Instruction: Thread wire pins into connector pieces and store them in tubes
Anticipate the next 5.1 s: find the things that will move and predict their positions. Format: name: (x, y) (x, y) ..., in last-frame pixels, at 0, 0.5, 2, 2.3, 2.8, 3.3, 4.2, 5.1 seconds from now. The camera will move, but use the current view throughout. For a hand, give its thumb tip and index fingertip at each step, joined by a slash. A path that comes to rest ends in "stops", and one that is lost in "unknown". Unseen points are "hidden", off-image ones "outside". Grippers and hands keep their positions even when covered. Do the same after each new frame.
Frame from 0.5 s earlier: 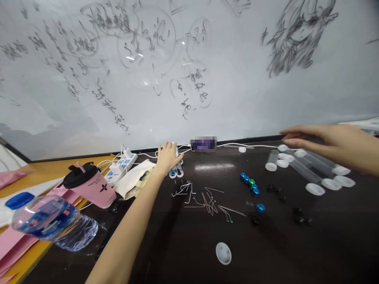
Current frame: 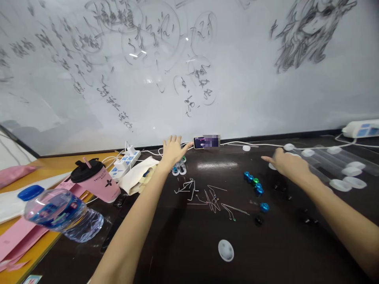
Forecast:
empty clear plastic tube: (273, 164) (259, 148) (219, 170) stops
black connector piece: (259, 220) (259, 220) (259, 220) (259, 220) (259, 220) (259, 220) hidden (207, 218)
bent wire pin with green bead: (233, 210) (233, 210) (228, 209) (226, 205) stops
left hand: (192, 143)/(181, 137) (197, 200)/(199, 204) (196, 205)/(201, 209) (201, 209)/(206, 205) (197, 206)/(201, 211) (192, 203)/(194, 207) (265, 227)/(256, 218) (218, 228)/(212, 221)
right hand: (265, 156)/(276, 158) (260, 151)/(259, 153) (239, 201)/(237, 207) (235, 199)/(235, 204) (231, 196)/(235, 205) (232, 190)/(230, 190) (238, 178)/(242, 184) (212, 209)/(215, 216)

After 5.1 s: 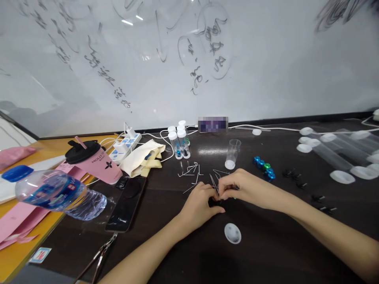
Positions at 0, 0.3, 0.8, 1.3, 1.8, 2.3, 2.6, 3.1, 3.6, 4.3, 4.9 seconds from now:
thin metal wire pin: hidden hidden hidden hidden hidden (213, 179) (228, 183) (235, 205) (239, 221) (234, 225) (233, 230)
left hand: (226, 212)/(220, 205) (227, 212)/(220, 204) (218, 198)/(211, 177) (191, 177)/(193, 180) (185, 175)/(190, 179) (212, 178)/(216, 181) (228, 179)/(214, 174) (223, 218)/(220, 216) (238, 242)/(235, 228) (235, 244)/(238, 227) (239, 247)/(235, 228)
right hand: (221, 194)/(225, 202) (221, 196)/(225, 204) (227, 178)/(226, 180) (244, 187)/(242, 192) (240, 181)/(238, 177) (224, 180)/(216, 172) (228, 174)/(233, 180) (252, 208)/(246, 215) (249, 219)/(242, 224) (249, 229)/(236, 230) (248, 232)/(237, 236)

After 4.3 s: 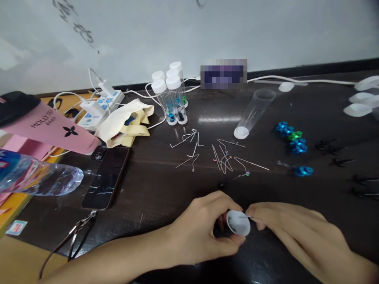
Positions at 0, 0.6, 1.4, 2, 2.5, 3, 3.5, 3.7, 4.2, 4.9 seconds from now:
thin metal wire pin: (244, 216) (241, 222) (240, 222) (242, 229) (242, 225) (238, 216) (239, 220) (239, 220) (239, 222) (236, 218)
small white plastic dish: (238, 223) (238, 222) (237, 221) (237, 222) (235, 221) (232, 216) stops
left hand: (242, 240)/(250, 220) (248, 244)/(244, 219) (248, 245)/(244, 218) (246, 243)/(244, 219) (244, 241)/(243, 219) (241, 232)/(239, 216) (239, 232)/(239, 218) (239, 233)/(239, 219) (240, 232)/(239, 218) (238, 229)/(239, 216)
right hand: (266, 224)/(248, 226) (266, 230)/(246, 230) (261, 244)/(243, 231) (278, 243)/(247, 230) (273, 238)/(246, 225) (265, 223)/(243, 222) (270, 230)/(247, 226) (270, 232)/(245, 224) (275, 238)/(247, 227) (273, 236)/(244, 224)

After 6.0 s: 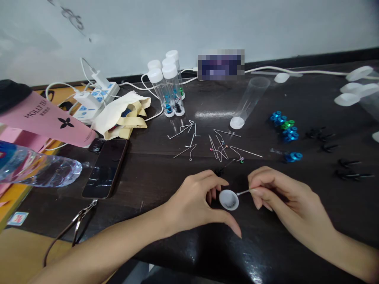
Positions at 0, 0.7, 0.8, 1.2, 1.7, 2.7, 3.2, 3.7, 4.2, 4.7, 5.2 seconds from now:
black connector piece: (219, 172) (220, 172) (219, 171) (216, 171) (218, 170) (220, 173) (219, 175) (220, 178) (219, 180) (216, 179) (217, 172)
thin metal wire pin: (244, 192) (235, 178) (239, 183) (234, 180) (232, 175) (231, 175) (231, 177) (232, 180) (231, 181) (229, 181) (228, 175)
left hand: (249, 240)/(231, 192) (222, 177)/(228, 173) (224, 180)/(224, 174) (231, 182)/(225, 169) (227, 179)/(227, 166) (227, 178)/(226, 173) (228, 184)/(227, 177) (228, 186)/(230, 180) (229, 188)/(229, 181) (227, 185)/(230, 183) (225, 177)/(224, 177)
right hand: (252, 186)/(253, 196) (247, 177)/(241, 181) (247, 181)/(243, 185) (246, 182)/(243, 186) (245, 182)/(244, 188) (243, 181)/(243, 187) (242, 183)/(241, 188) (245, 186)/(240, 187) (243, 187)/(236, 187) (237, 184)/(239, 193) (242, 188)/(233, 176)

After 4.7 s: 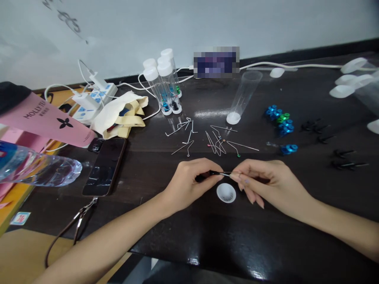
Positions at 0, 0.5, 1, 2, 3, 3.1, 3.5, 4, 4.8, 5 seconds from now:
black connector piece: (213, 173) (213, 165) (214, 169) (214, 170) (215, 171) (214, 168) (209, 164) (211, 166) stops
thin metal wire pin: (226, 174) (224, 168) (229, 173) (226, 172) (228, 174) (230, 171) (224, 165) (225, 169) stops
left hand: (224, 177)/(227, 175) (221, 170)/(221, 170) (224, 174)/(225, 173) (224, 178)/(224, 171) (225, 176)/(226, 173) (223, 173)/(225, 170) (221, 168)/(218, 169) (221, 171)/(222, 167) stops
right hand: (234, 176)/(236, 185) (238, 180)/(229, 168) (244, 174)/(229, 170) (243, 176)/(233, 174) (239, 177)/(231, 173) (236, 176)/(230, 168) (241, 174)/(229, 165) (246, 174)/(231, 172) (241, 173)/(232, 174) (241, 173)/(232, 173)

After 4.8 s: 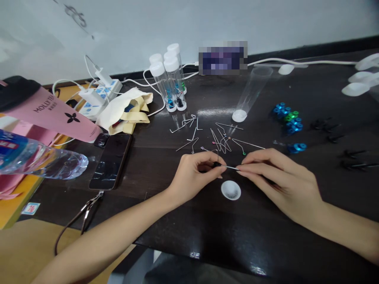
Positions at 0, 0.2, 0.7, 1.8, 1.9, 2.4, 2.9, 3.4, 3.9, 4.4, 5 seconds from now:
right hand: (247, 170)/(238, 171) (247, 170)/(238, 171) (245, 170)/(238, 171) (249, 172)/(233, 163) (251, 172)/(233, 163) (248, 171)/(235, 168) (248, 173)/(236, 169) (250, 172)/(237, 171) (244, 172)/(234, 162) (249, 171)/(235, 160) (249, 173)/(235, 170)

